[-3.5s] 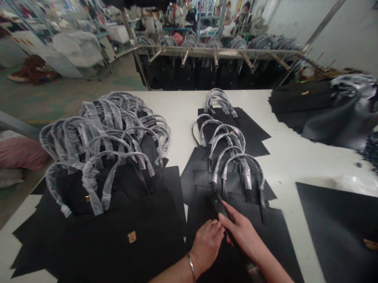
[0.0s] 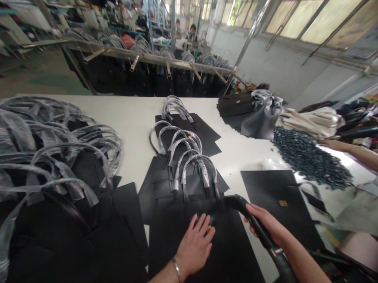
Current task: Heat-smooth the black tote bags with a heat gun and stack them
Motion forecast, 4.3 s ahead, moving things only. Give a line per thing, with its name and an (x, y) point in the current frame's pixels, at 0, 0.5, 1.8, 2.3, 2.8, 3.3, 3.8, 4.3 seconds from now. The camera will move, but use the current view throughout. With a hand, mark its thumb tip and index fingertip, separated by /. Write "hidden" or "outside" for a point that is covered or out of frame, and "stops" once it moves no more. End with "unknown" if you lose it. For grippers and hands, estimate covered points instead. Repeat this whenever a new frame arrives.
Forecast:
black heat gun with hose: (255, 223) (266, 223) outside outside outside outside outside outside
left hand: (213, 245)/(216, 230) (213, 244)/(216, 229) (250, 250)/(245, 246) (251, 245)/(247, 245) (233, 228)/(238, 224) (235, 229)/(238, 225) (244, 236)/(241, 232) (247, 235)/(243, 234)
right hand: (245, 204)/(244, 210) (254, 202)/(253, 207) outside/(266, 271) outside (274, 266)/(261, 255) (271, 256)/(258, 248) (297, 269)/(286, 259) outside

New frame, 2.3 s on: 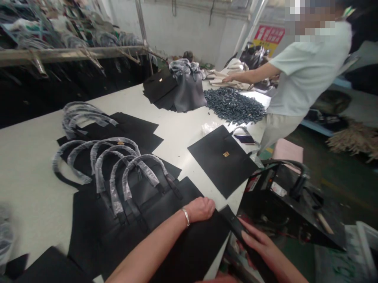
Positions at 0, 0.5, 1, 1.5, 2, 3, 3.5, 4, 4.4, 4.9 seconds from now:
black heat gun with hose: (245, 240) (237, 232) (233, 226) (240, 219) (250, 234) (239, 234) (234, 232) (233, 221) (225, 204) (226, 208)
left hand: (211, 206)/(209, 208) (192, 205)/(195, 198) (194, 205)/(196, 199) (204, 203)/(203, 201) (206, 201)/(205, 200) (211, 206)/(207, 207) (183, 195)/(181, 186) (179, 201)/(171, 188) (179, 201)/(169, 187) (180, 201)/(178, 190)
right hand: (241, 230)/(236, 219) (223, 215)/(219, 209) (219, 209)/(215, 206) (235, 205)/(234, 198) (244, 220)/(242, 212) (231, 221)/(229, 212) (221, 214)/(219, 208) (218, 207)/(215, 204) (215, 189)/(213, 184) (219, 194)/(217, 190)

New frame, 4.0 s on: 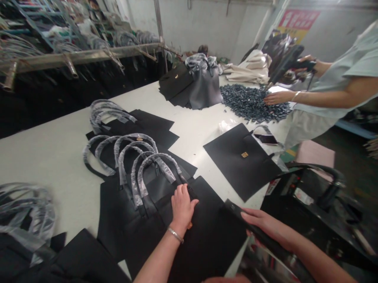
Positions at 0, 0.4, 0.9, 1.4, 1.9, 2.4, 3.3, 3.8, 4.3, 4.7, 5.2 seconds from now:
black heat gun with hose: (255, 228) (247, 208) (247, 213) (266, 237) (279, 249) (259, 241) (230, 209) (244, 199) (288, 198) (263, 216) (227, 209)
black tote bag with gold clasp: (192, 234) (192, 234) (192, 234) (192, 234) (192, 234) (192, 234) (193, 233) (194, 234) (251, 275) (196, 229) (194, 225)
left hand: (195, 200)/(188, 186) (195, 200)/(186, 186) (197, 200)/(195, 189) (226, 210)/(224, 204) (228, 209)/(226, 207) (197, 189)/(195, 182) (193, 198)/(185, 185) (188, 189)/(182, 195) (170, 196)/(179, 202) (176, 200)/(177, 195) (201, 232)/(205, 216)
right hand: (239, 211)/(233, 207) (235, 191)/(232, 186) (240, 197)/(236, 192) (262, 223)/(258, 216) (271, 227)/(267, 218) (248, 223)/(241, 215) (214, 188)/(210, 188) (239, 186)/(236, 179) (287, 198)/(283, 189) (255, 202)/(251, 192) (214, 191)/(212, 190)

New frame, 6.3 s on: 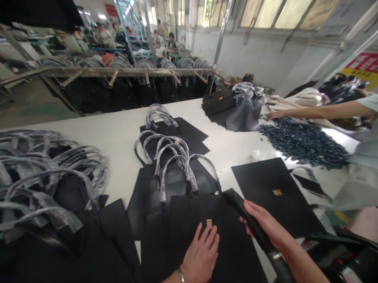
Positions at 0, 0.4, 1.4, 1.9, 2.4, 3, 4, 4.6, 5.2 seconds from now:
black heat gun with hose: (252, 223) (212, 238) (209, 251) (192, 268) (195, 250) (193, 237) (224, 236) (227, 215) (233, 217)
black tote bag with gold clasp: (210, 239) (210, 239) (211, 248) (214, 247) (217, 248) (208, 251) outside outside outside
left hand: (219, 255)/(222, 235) (224, 264)/(224, 253) (167, 259)/(168, 241) (173, 258)/(176, 254) (177, 262)/(179, 255) (185, 234)/(184, 222) outside (170, 254)/(178, 233) (172, 252)/(179, 233)
right hand: (240, 203)/(236, 203) (200, 223)/(197, 218) (206, 249)/(206, 235) (188, 262)/(186, 246) (189, 244)/(191, 230) (188, 227)/(189, 218) (213, 226)/(214, 215) (215, 201)/(216, 195) (221, 202)/(222, 203)

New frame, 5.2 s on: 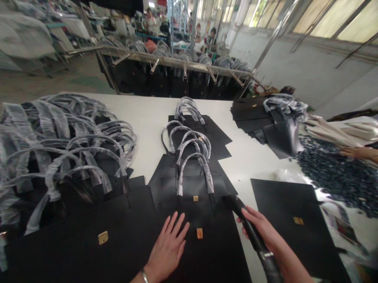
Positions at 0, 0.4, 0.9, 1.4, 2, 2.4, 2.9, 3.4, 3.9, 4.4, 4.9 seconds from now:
black heat gun with hose: (250, 228) (256, 225) (264, 265) (220, 245) (217, 235) (201, 232) (202, 225) (220, 229) (224, 236) (212, 241) (208, 244)
black tote bag with gold clasp: (201, 245) (201, 245) (223, 255) stops
left hand: (181, 238)/(191, 223) (182, 238)/(191, 223) (204, 241)/(210, 226) (191, 249)/(199, 234) (189, 255)/(198, 235) (190, 260)/(198, 241) (189, 261)/(196, 240) (188, 260)/(196, 241) (189, 261)/(196, 241) (185, 252)/(195, 240) (188, 209)/(186, 209)
right hand: (241, 210)/(239, 210) (249, 207)/(246, 201) (259, 255)/(256, 237) (212, 226)/(212, 217) (207, 222)/(209, 210) (192, 222)/(193, 210) (195, 212)/(198, 201) (213, 216)/(215, 205) (217, 225)/(220, 214) (204, 241)/(209, 220) (208, 256)/(208, 230)

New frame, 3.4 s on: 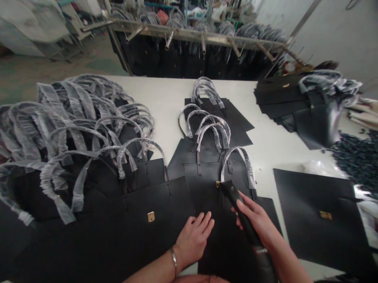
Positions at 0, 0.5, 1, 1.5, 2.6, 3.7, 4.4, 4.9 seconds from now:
black heat gun with hose: (242, 214) (246, 221) (232, 224) (228, 226) (228, 220) (226, 218) (233, 217) (239, 213)
black tote bag with gold clasp: (242, 234) (242, 234) (242, 234) (242, 234) (246, 236) (246, 234) (249, 237) (251, 240)
left hand: (207, 236)/(214, 221) (208, 237)/(215, 221) (204, 229)/(214, 220) (207, 193)/(204, 192) (209, 200)/(207, 200) (214, 204)/(213, 202) (217, 205)/(216, 202) (219, 205)/(216, 200)
right hand: (236, 201)/(236, 192) (241, 210)/(240, 200) (225, 223)/(228, 204) (228, 236)/(227, 213) (224, 228)/(222, 207) (223, 221)/(220, 202) (229, 219)/(226, 201) (232, 216)/(228, 199)

